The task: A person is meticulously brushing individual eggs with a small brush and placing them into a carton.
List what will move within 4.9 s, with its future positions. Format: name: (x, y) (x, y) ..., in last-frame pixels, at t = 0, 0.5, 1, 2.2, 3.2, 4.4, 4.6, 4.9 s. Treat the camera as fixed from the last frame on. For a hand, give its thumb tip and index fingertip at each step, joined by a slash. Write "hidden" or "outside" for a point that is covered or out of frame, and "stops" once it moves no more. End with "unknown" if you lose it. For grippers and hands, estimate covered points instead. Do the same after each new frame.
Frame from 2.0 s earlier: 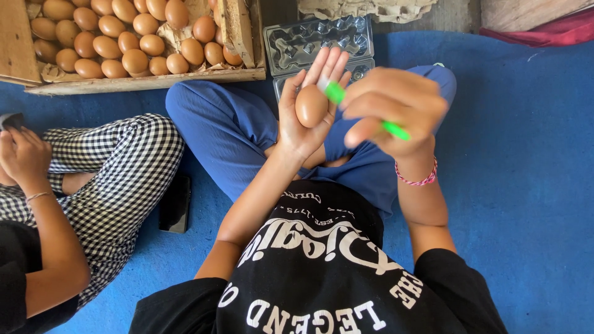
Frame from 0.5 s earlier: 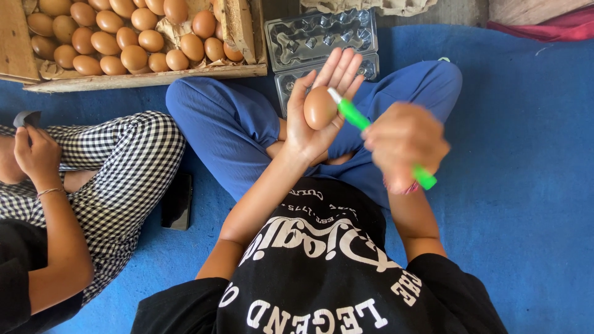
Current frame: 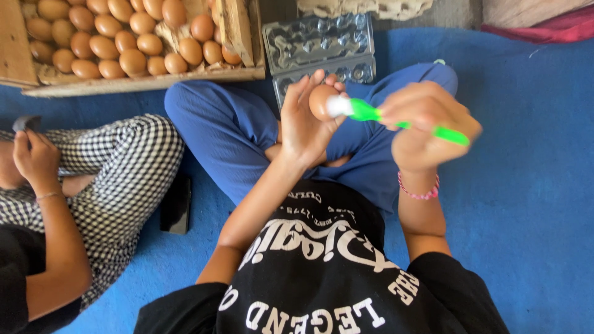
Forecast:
brown egg: (322, 102) (299, 110) (320, 130) (319, 122) (327, 125) (310, 105) stops
small green brush with white bristles: (395, 120) (422, 130) (388, 117) (387, 135) (368, 46) (361, 161) (362, 176) (360, 175)
left hand: (305, 76)/(320, 73) (286, 96)/(306, 91) (316, 103)/(331, 99) (314, 88)/(346, 83) (290, 78)/(363, 89) (302, 78)/(312, 64) (302, 75)/(322, 53) (301, 73)/(323, 52)
right hand: (423, 122)/(386, 123) (482, 127)/(417, 135) (398, 120)/(375, 122) (432, 120)/(381, 138) outside/(356, 35) (384, 227)/(361, 186) (399, 220)/(372, 196) (377, 192)/(363, 194)

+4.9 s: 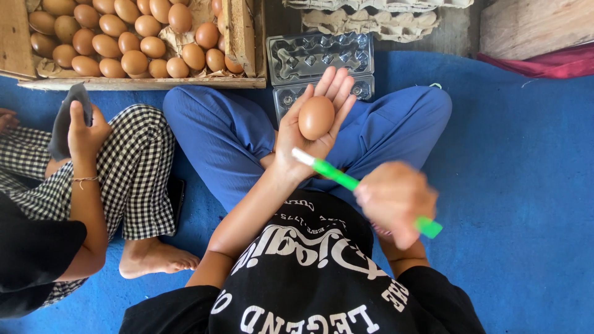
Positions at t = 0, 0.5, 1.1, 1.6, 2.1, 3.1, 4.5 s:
brown egg: (316, 118) (328, 135) (333, 140) (331, 139) (326, 139) (324, 135) (320, 127)
small green brush with white bristles: (362, 189) (371, 94) (332, 115) (330, 105) (351, 87) (337, 120) (382, 85)
left hand: (308, 85)/(330, 66) (293, 89)/(352, 101) (296, 93)/(331, 132) (293, 94)/(354, 117) (291, 92)/(356, 108) (306, 90)/(352, 106) (296, 81)/(341, 94)
right hand: (378, 207)/(364, 208) (364, 54)/(360, 78) (305, 74)/(319, 119) (306, 58)/(321, 102) (342, 29)/(341, 75) (312, 69)/(327, 125) (405, 15)/(374, 82)

